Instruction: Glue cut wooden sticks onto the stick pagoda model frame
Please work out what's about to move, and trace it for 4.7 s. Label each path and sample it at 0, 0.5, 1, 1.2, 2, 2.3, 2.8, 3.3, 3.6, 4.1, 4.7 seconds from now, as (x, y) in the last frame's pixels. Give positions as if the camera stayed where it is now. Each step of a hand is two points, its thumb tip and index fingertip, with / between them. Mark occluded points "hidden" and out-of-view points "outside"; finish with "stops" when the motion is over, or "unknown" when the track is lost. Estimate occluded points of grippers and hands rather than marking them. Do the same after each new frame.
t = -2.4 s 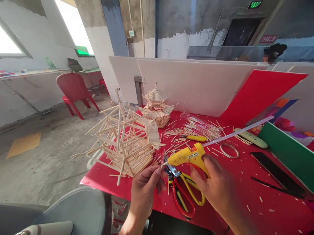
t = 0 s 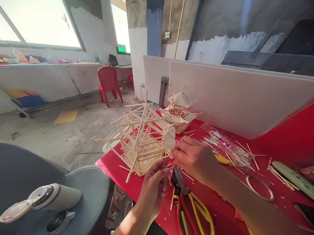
yellow hot glue gun: hidden hidden hidden hidden (213, 198) (213, 198) (213, 198) (234, 203) (240, 204) (240, 190) (199, 158)
long wooden stick: (162, 168) (154, 161) (154, 161) (154, 161) (154, 161) (154, 161) (155, 162) (161, 165) (166, 163) (162, 170) (159, 165)
left hand: (170, 170)/(168, 165) (164, 160)/(165, 155) (164, 158)/(165, 155) (165, 158)/(165, 155) (165, 158)/(165, 156) (165, 158)/(165, 155) (165, 159)/(166, 156) (174, 164)/(170, 160) (181, 166)/(176, 159) (175, 167)/(173, 170) (168, 162)/(171, 167)
right hand: (176, 152)/(176, 156) (173, 152)/(173, 158) (173, 155)/(172, 158) (174, 156)/(172, 157) (174, 154)/(173, 157) (174, 151)/(172, 153) (176, 154)/(170, 153) (203, 178)/(200, 176) (250, 229)/(252, 217) (238, 203)/(235, 201) (202, 171)/(203, 165)

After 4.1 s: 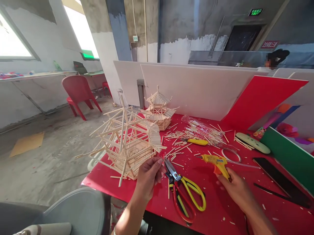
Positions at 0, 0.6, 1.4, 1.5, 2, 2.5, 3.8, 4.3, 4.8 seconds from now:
yellow hot glue gun: (218, 163) (180, 145) (179, 146) (179, 146) (178, 146) (178, 146) (178, 164) (199, 156) (227, 175)
left hand: (163, 159)/(163, 163) (157, 157)/(161, 162) (157, 158)/(161, 162) (157, 158)/(161, 163) (156, 159)/(161, 163) (154, 158)/(161, 163) (159, 160)/(161, 164) (165, 168)/(163, 168) (163, 174)/(165, 175)
right hand: (219, 173)/(217, 173) (184, 155)/(185, 151) (183, 157)/(185, 152) (183, 157)/(185, 152) (182, 157)/(184, 151) (182, 157)/(182, 150) (179, 173)/(180, 166) (199, 165)/(202, 162) (230, 179)/(234, 178)

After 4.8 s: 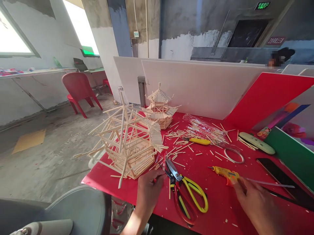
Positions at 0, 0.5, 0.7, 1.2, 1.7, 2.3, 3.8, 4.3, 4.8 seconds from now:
short wooden stick: hidden hidden hidden hidden hidden hidden (177, 152) (170, 161) (164, 162)
left hand: (164, 175)/(166, 176) (154, 176)/(157, 180) (156, 175)/(157, 185) (158, 168)/(159, 168) (161, 163)/(161, 168) (155, 154)/(158, 164) (163, 166)/(163, 171) (168, 160)/(167, 163) (161, 159)/(160, 163)
right hand: (233, 181)/(236, 179) (175, 165)/(173, 161) (170, 164)/(168, 163) (168, 172)/(164, 170) (173, 172)/(169, 171) (171, 168)/(166, 164) (178, 152)/(176, 152) (176, 161)/(175, 165) (165, 162)/(165, 165)

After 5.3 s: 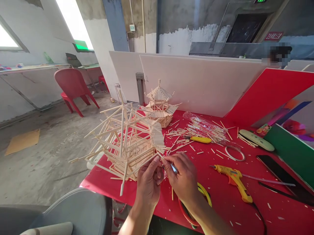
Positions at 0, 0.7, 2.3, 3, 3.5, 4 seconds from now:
long wooden stick: (150, 163) (151, 162) (154, 166) (155, 167) (149, 162) (146, 163)
short wooden stick: (161, 157) (160, 155) (160, 150) stops
short wooden stick: hidden hidden (192, 148) (168, 164) (162, 157) (161, 155)
left hand: (160, 158)/(160, 163) (159, 155)/(159, 163) (165, 163)/(161, 166) (166, 163)/(164, 167) (159, 158)/(159, 164) (157, 152)/(155, 156)
right hand: (166, 161)/(165, 160) (165, 160)/(163, 159) (192, 149)/(194, 145) (172, 168)/(170, 167) (168, 163)/(165, 161) (165, 161)/(163, 160)

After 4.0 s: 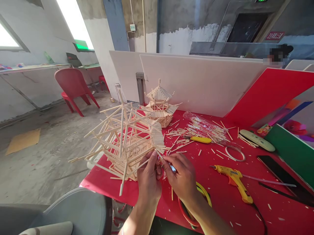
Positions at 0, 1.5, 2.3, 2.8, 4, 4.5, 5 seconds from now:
yellow hot glue gun: (234, 175) (234, 175) (233, 176) hidden (187, 142) (184, 142) (184, 142)
right hand: (165, 161)/(162, 160) (168, 162)/(166, 160) (237, 184)/(238, 183) unknown

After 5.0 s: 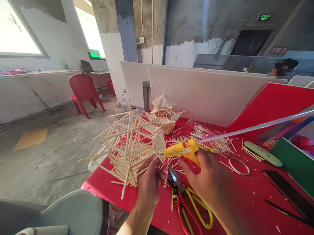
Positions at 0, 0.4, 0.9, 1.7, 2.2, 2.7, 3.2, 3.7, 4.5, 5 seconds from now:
yellow hot glue gun: (186, 149) (186, 150) (184, 152) (186, 154) (186, 153) (184, 153) (180, 149) (177, 148) (176, 147) (178, 148)
right hand: (183, 159)/(193, 150) (183, 158)/(192, 149) (187, 159)/(191, 152) (192, 161)/(193, 153) (192, 161)/(192, 152) (191, 160)/(192, 153) (189, 156)/(188, 151) (185, 154)/(184, 148) (185, 154)/(182, 148) (187, 155)/(185, 151)

